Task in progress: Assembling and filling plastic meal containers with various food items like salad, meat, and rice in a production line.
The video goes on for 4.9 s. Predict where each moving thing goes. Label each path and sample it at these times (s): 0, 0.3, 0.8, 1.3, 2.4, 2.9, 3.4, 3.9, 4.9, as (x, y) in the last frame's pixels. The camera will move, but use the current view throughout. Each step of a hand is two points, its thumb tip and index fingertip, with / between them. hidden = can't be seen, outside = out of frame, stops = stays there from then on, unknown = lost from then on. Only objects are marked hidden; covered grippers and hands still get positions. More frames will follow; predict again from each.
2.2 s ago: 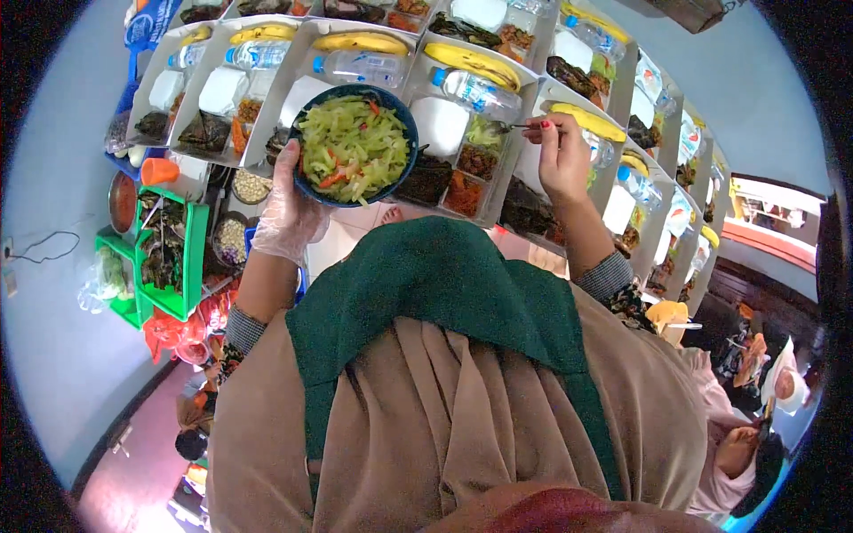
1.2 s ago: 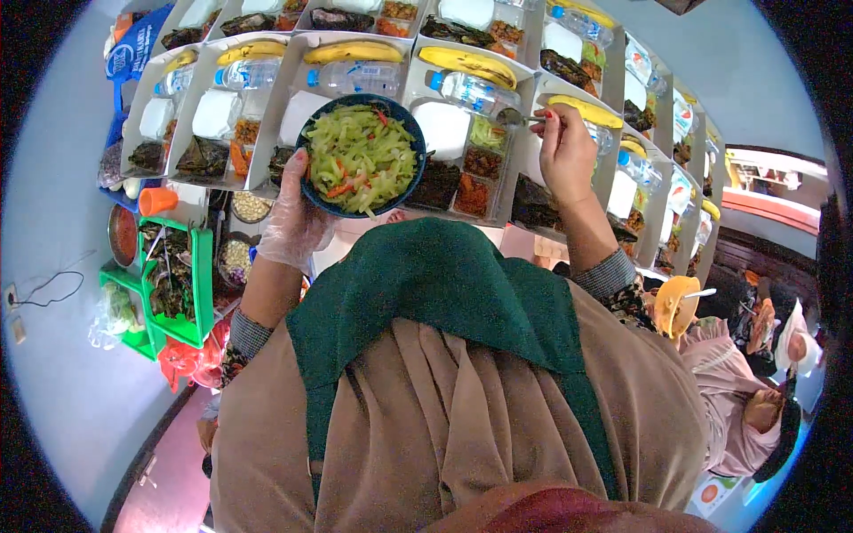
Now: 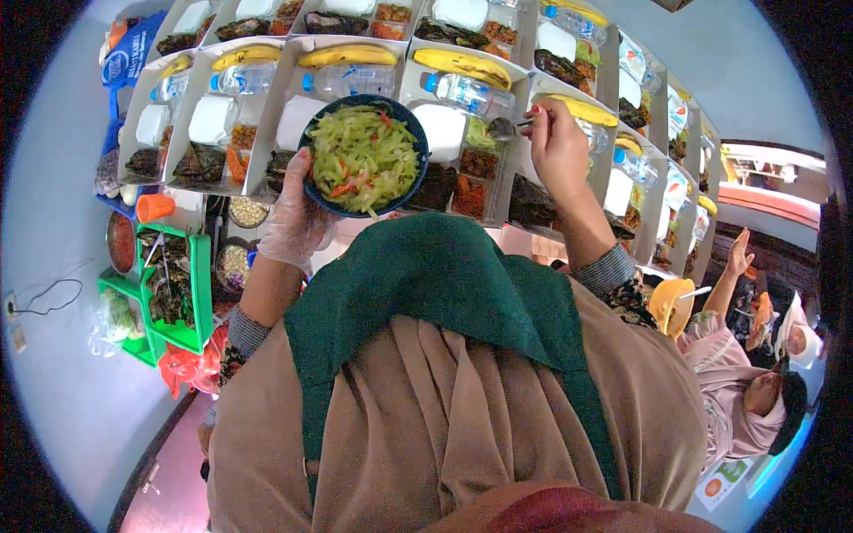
right hand: (534, 110)/(538, 109) (532, 111)/(535, 108) (518, 134)/(520, 130) (538, 122)/(540, 118) (531, 124)/(530, 122) (532, 121)/(529, 119) (540, 119)/(542, 117) (546, 114)/(543, 112) (527, 122)/(530, 119)

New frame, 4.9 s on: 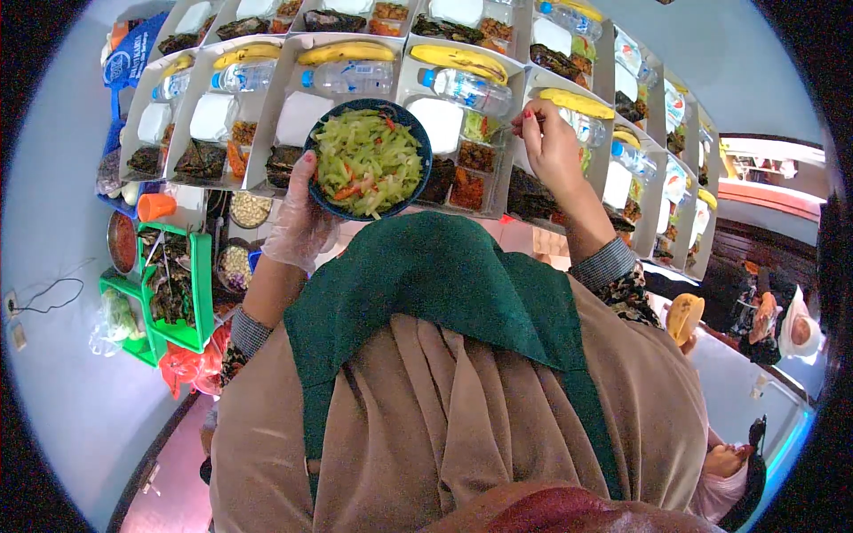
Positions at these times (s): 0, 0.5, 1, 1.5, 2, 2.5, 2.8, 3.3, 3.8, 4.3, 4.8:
blue bowl of green vegetables: (369, 160) (412, 143) (432, 153) (436, 157) (441, 156) (446, 156) (443, 158) (391, 155) stops
metal spoon: (509, 127) (525, 111) (513, 113) (516, 101) (510, 113) (507, 112) (522, 101) (535, 108) (524, 114) (532, 113) (525, 110)
left hand: (307, 149)/(343, 146) (355, 127)/(391, 126) (375, 126)/(419, 135) (379, 132)/(422, 144) (392, 134)/(428, 146) (394, 131)/(426, 141) (389, 134)/(424, 142) (334, 140)/(370, 139) (327, 143)/(362, 140) (329, 144)/(363, 142) (332, 146)/(367, 146)
right hand: (525, 115)/(528, 112) (598, 103)/(585, 89) (568, 65)/(550, 68) (573, 58)/(557, 60) (568, 66)/(552, 71) (557, 65)/(544, 71) (580, 62)/(566, 66) (585, 87)/(574, 89) (558, 94)/(552, 95) (574, 82)/(558, 84) (554, 76)/(543, 85)

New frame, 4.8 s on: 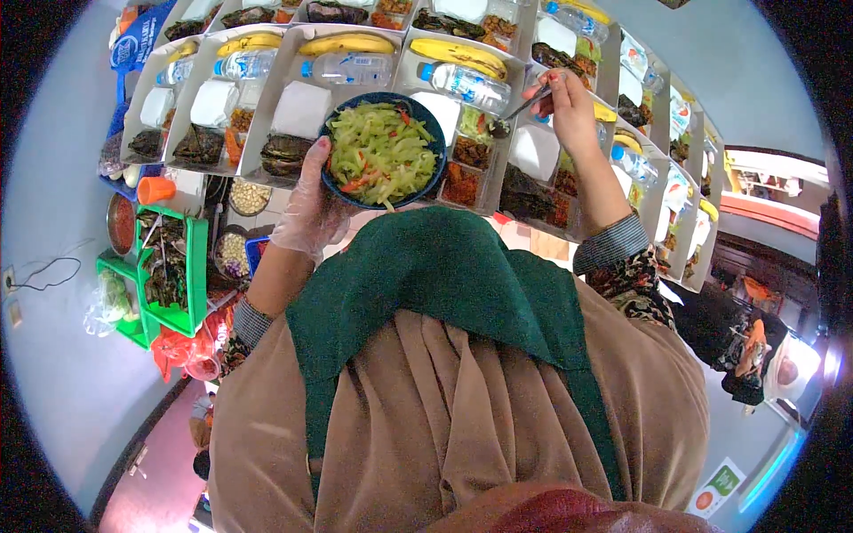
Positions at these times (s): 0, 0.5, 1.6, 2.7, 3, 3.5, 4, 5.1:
metal spoon: (522, 107) (516, 107) (504, 109) (515, 104) (512, 113) (516, 112) (516, 117) (518, 110)
right hand: (553, 73)/(541, 82) (544, 70)/(533, 78) (524, 68)/(513, 74) (534, 73)/(530, 78) (534, 82)/(531, 88) (542, 88)/(539, 93) (541, 93)/(541, 99) (543, 96)/(542, 101)

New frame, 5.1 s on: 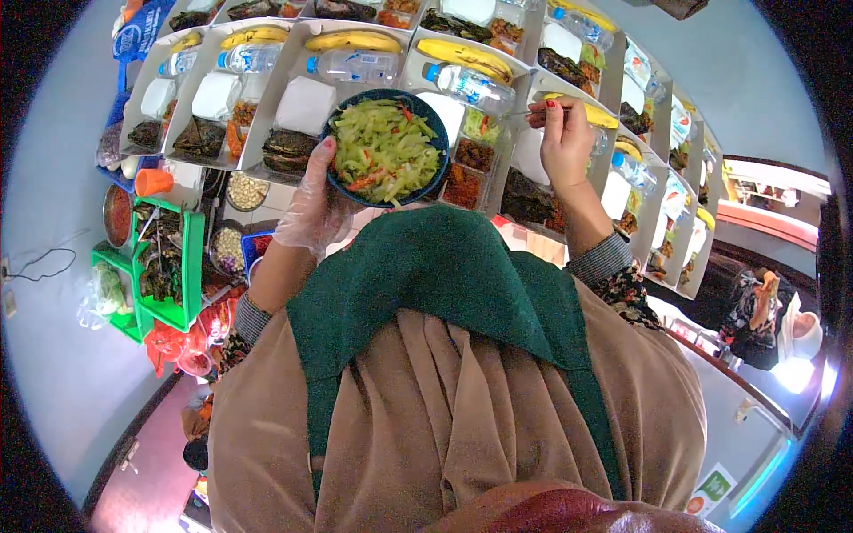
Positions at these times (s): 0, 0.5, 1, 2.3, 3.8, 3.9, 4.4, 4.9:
blue bowl of green vegetables: (386, 148) (383, 149) (414, 123) (381, 80) (344, 21) (361, 34) (357, 23) (341, 14)
metal spoon: (522, 115) (533, 98) (479, 114) (440, 21) (422, 5) (413, 13) (425, 7) outside
left hand: (328, 135)/(367, 135) (326, 138)/(363, 136) (362, 117)/(405, 109) (333, 30)/(381, 49) (294, 9)/(343, 4) (310, 20)/(357, 17) (310, 1)/(357, 4) outside/(346, 0)
right hand: (548, 101)/(547, 107) (596, 88)/(581, 88) (557, 106)/(532, 94) outside outside outside outside outside

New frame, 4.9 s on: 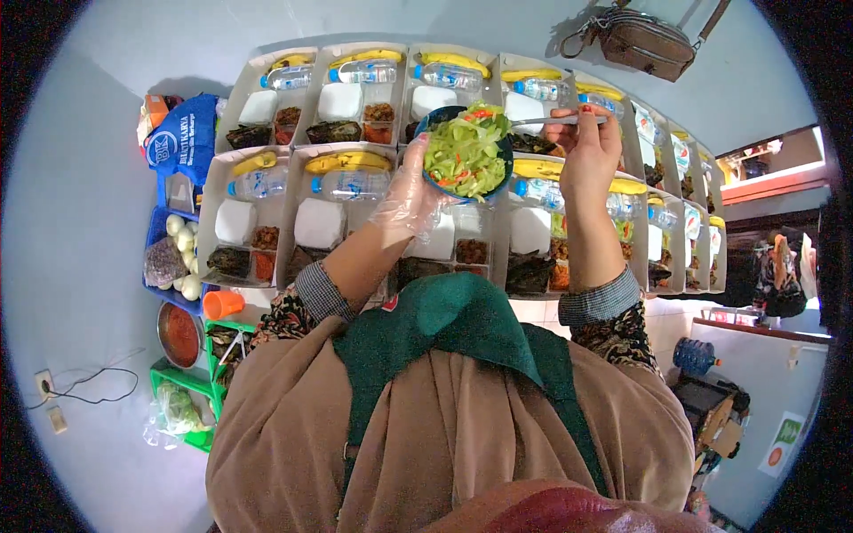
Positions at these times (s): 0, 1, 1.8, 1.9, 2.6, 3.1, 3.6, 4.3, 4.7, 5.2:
metal spoon: (536, 121) (538, 133) (551, 143) (545, 147) (539, 138) (531, 140) (520, 141) (513, 139) (522, 134) (528, 94)
left hand: (426, 130)/(456, 134) (418, 124)/(453, 127) (422, 130)/(454, 131) (422, 129)/(455, 129) (425, 135)/(457, 135) (425, 135)/(460, 137) (425, 134)/(463, 138) (430, 135)/(466, 144) (425, 133)/(460, 139) (416, 113)/(449, 119)
right hand: (589, 110)/(581, 107) (577, 113)/(576, 111) (595, 113)/(590, 111) (585, 115)/(581, 112) (570, 127)/(568, 119) (573, 124)/(565, 120) (558, 122)/(551, 119) (542, 111)/(534, 112) (555, 106)/(548, 108) (572, 69)/(564, 68)

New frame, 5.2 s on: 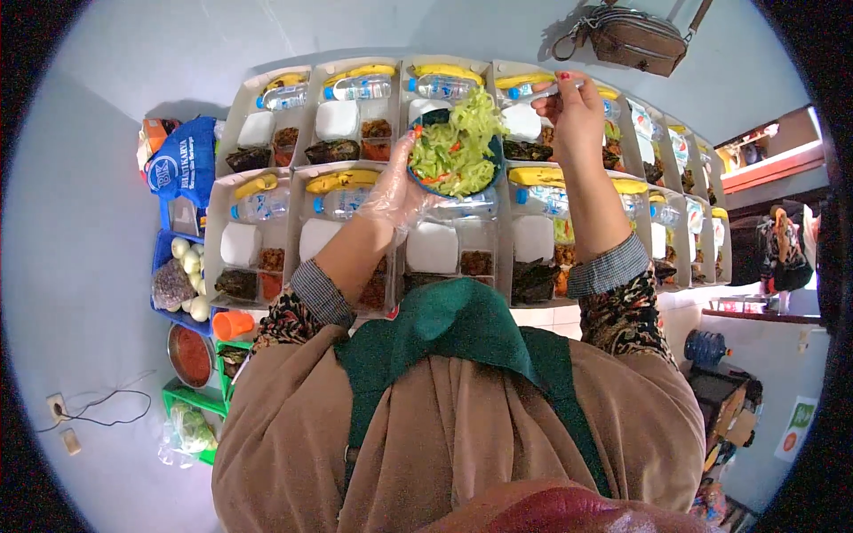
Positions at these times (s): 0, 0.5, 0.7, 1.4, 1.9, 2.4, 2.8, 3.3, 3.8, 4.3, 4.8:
blue bowl of green vegetables: (454, 153) (413, 120) (408, 122) (384, 153) (385, 157) (388, 154) (389, 153) (415, 145) (442, 157) (440, 151) (438, 146)
metal spoon: (522, 101) (526, 65) (525, 74) (502, 99) (495, 101) (495, 89) (492, 93) (515, 77) (483, 113) (484, 115) (501, 98)
left hand: (412, 129)/(445, 132) (368, 106)/(401, 104) (364, 109)/(395, 108) (334, 143)/(369, 136) (335, 147)/(369, 139) (335, 144)/(367, 139) (337, 142)/(369, 136) (371, 129)/(404, 127) (399, 127)/(436, 130) unknown
right hand: (565, 73)/(557, 73) (572, 56)/(567, 55) (563, 67)/(560, 66) (528, 84)/(528, 86) (516, 85)/(515, 88) (509, 84)/(510, 83) (506, 85)/(507, 84) (567, 71)/(559, 68) (507, 91)/(498, 94) (516, 88)/(505, 92) (540, 77)/(530, 80)

